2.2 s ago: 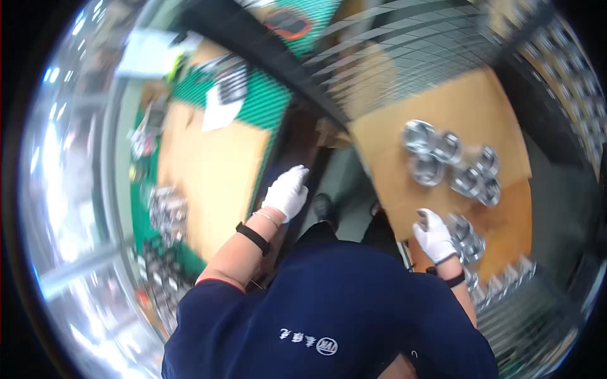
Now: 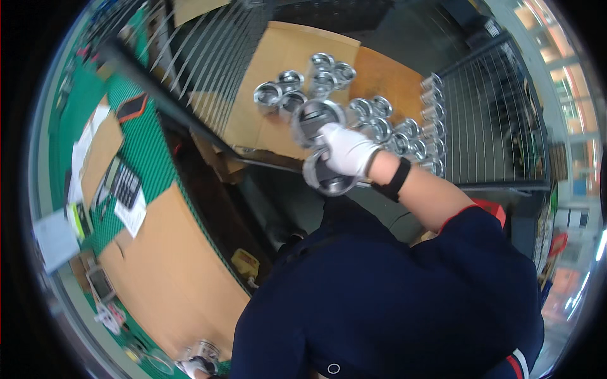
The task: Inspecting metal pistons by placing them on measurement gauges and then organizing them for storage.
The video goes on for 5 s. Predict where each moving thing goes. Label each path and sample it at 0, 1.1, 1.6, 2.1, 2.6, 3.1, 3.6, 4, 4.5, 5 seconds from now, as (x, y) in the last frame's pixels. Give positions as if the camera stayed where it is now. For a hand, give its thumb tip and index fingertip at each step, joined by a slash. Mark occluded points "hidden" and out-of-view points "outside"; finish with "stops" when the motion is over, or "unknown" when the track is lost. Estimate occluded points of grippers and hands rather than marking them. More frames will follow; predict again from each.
pair of metal pistons: (324, 147) (412, 85) (413, 82) (410, 85) (411, 87) (415, 85) stops
pair of metal pistons: (200, 358) (387, 53) (394, 69) (392, 73) (398, 74) stops
pair of metal pistons: (333, 79) (333, 79) (333, 79) (333, 79) (333, 79) (329, 81) (329, 92) (341, 84) (378, 68) (377, 69)
pair of metal pistons: (292, 92) (292, 92) (292, 92) (292, 92) (292, 92) (292, 92) (292, 92) (292, 92) (293, 99) (362, 55)
left hand: (179, 347)/(184, 340) (368, 59)/(374, 54) (389, 72)/(390, 69) (388, 78)/(391, 72) (328, 96)/(329, 84) (272, 99)/(272, 89) (279, 109)/(279, 99) (281, 110)/(282, 98) (283, 114)/(280, 99) (353, 64)/(358, 57)
right hand: (327, 154)/(324, 143) (412, 89)/(409, 86) (414, 85)/(412, 84) (410, 87)/(408, 84) (412, 90)/(412, 81) (330, 83)/(336, 83) (320, 92)/(330, 89) (342, 83)/(344, 80) (377, 66)/(376, 63) (374, 66)/(372, 65)

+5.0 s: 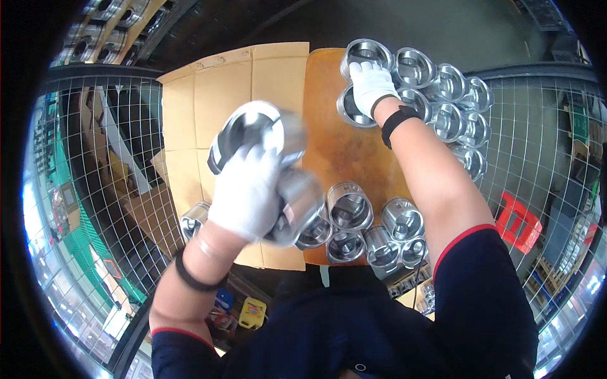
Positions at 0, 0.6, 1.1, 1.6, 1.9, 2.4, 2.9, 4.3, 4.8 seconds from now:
pair of metal pistons: (273, 172) (312, 85) (314, 81) (322, 78) stops
metal piston: (229, 154) (229, 154) (229, 154) (234, 150) (232, 166) (228, 220) (224, 231) hidden hidden
pair of metal pistons: hidden hidden hidden hidden hidden hidden hidden (191, 175) (227, 92)
pair of metal pistons: (332, 217) (332, 217) (332, 217) (332, 217) (336, 211) (335, 201) (310, 197) (281, 83) (277, 86)
left hand: (268, 183)/(277, 153) (311, 84)/(317, 73) (309, 87)/(316, 70) (259, 163)/(249, 151) (255, 169)/(250, 173) (248, 220)/(243, 222) (232, 223)/(226, 224) (195, 176)/(195, 159) (217, 95)/(225, 80)
right hand: (358, 78)/(356, 72) (355, 82)/(354, 71) (357, 82)/(355, 72) (344, 196)/(341, 188) (349, 228)/(355, 214) (347, 198)/(352, 191) (300, 207)/(309, 184) (278, 89)/(283, 72) (271, 81)/(276, 73)

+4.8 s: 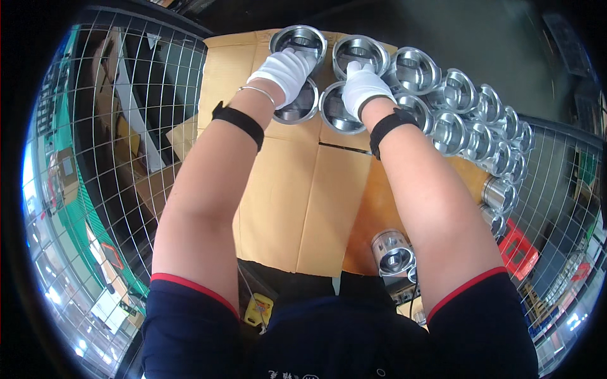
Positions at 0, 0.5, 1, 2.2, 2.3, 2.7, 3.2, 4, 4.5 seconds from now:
pair of metal pistons: (400, 258) (400, 258) (400, 258) (395, 258) (394, 258) (402, 265) (386, 265) (232, 184) (231, 187)
pair of metal pistons: (445, 249) (445, 249) (445, 249) (445, 249) (445, 249) (443, 251) (439, 245) (356, 237) (240, 108)
left hand: (283, 75)/(295, 62) (294, 74)/(307, 58) (330, 198)/(342, 177) (372, 257)/(374, 246) (374, 258)/(375, 250) (399, 278)/(409, 273) (387, 269)/(388, 265) (227, 189)/(225, 172) (232, 191)/(233, 172)
right hand: (354, 77)/(356, 70) (358, 78)/(362, 71) (445, 174)/(454, 155) (447, 261)/(452, 260) (447, 262)/(452, 261) (434, 255)/(432, 243) (437, 248)/(435, 237) (357, 251)/(352, 225) (235, 106)/(236, 95)

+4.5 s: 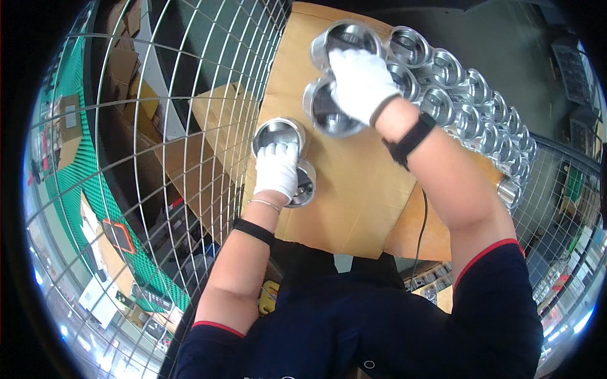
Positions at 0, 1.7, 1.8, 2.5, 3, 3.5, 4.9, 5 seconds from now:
pair of metal pistons: (285, 161) (294, 43) (291, 43) (290, 40) (290, 40) (290, 40) hidden hidden
pair of metal pistons: (341, 78) (348, 56) (347, 55) (349, 51) (349, 51) (349, 51) hidden hidden
left hand: (288, 165)/(290, 145) (293, 42)/(304, 32) (290, 42)/(300, 31) (309, 246)/(306, 225) (356, 315)/(353, 302) outside (363, 360)/(362, 358) (367, 353)/(366, 350)
right hand: (338, 74)/(338, 64) (343, 50)/(345, 42) (341, 50)/(343, 41) (372, 237)/(365, 226) (418, 260)/(413, 248) (438, 247)/(438, 241) (316, 285)/(313, 282) (314, 273)/(312, 269)

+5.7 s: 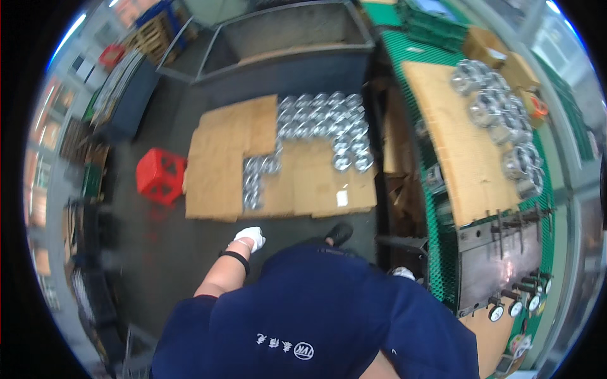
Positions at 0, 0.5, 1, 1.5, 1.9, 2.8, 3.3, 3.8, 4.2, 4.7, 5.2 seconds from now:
bunch of three metal pistons: (251, 197) (251, 197) (251, 197) (251, 197) (251, 197) (233, 190) (233, 189) (235, 190) (240, 189) (241, 215) (220, 169)
bunch of three metal pistons: (258, 171) (258, 171) (258, 171) (258, 171) (258, 171) (264, 180) (267, 179) (269, 183) (281, 187) (329, 221) (347, 157)
left hand: (264, 241)/(261, 239) (248, 274)/(245, 274) (237, 237)/(236, 239) (253, 233)/(249, 230) (238, 237)/(233, 234) (258, 202)/(245, 197) (257, 205)/(250, 200) (253, 208)/(251, 203) (257, 210)/(252, 205) (254, 237)/(251, 231) (223, 201)/(224, 189)
right hand: (398, 275)/(397, 277) (393, 258)/(394, 258) (316, 226)/(317, 226) (288, 201)/(290, 197) (286, 184)/(286, 179) (260, 187)/(265, 175) (269, 185)/(267, 177) (268, 184)/(267, 182) (284, 192)/(281, 187) (332, 230)/(335, 217) (354, 171)/(360, 157)

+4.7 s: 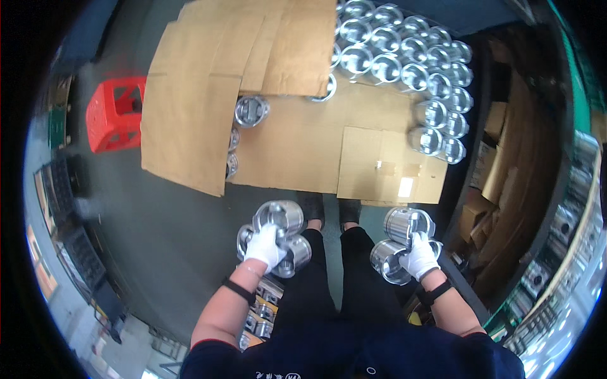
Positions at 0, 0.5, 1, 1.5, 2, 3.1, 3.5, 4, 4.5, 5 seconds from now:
bunch of three metal pistons: (274, 241) (255, 262) (519, 276) (591, 212) (591, 222) stops
bunch of three metal pistons: (406, 246) (523, 313) (567, 275) (562, 270) (562, 265) (570, 278) stops
metal piston: hidden hidden hidden hidden hidden (512, 377) (501, 372) (499, 367) (501, 351) (507, 345)
left hand: (283, 247)/(276, 231) (258, 279)/(253, 250) (518, 293)/(541, 251) (587, 234)/(590, 216) (584, 245)/(595, 223) (519, 378)/(530, 353) (493, 375)/(519, 361) (492, 368)/(512, 363) (496, 357)/(508, 361) (500, 350)/(513, 355)
right hand: (403, 256)/(410, 236) (517, 327)/(531, 303) (561, 283)/(570, 267) (561, 272)/(566, 261) (562, 268)/(568, 255) outside/(528, 367) (469, 377)/(478, 371) (477, 376)/(484, 370) (480, 360)/(483, 349) (484, 353)/(490, 345)

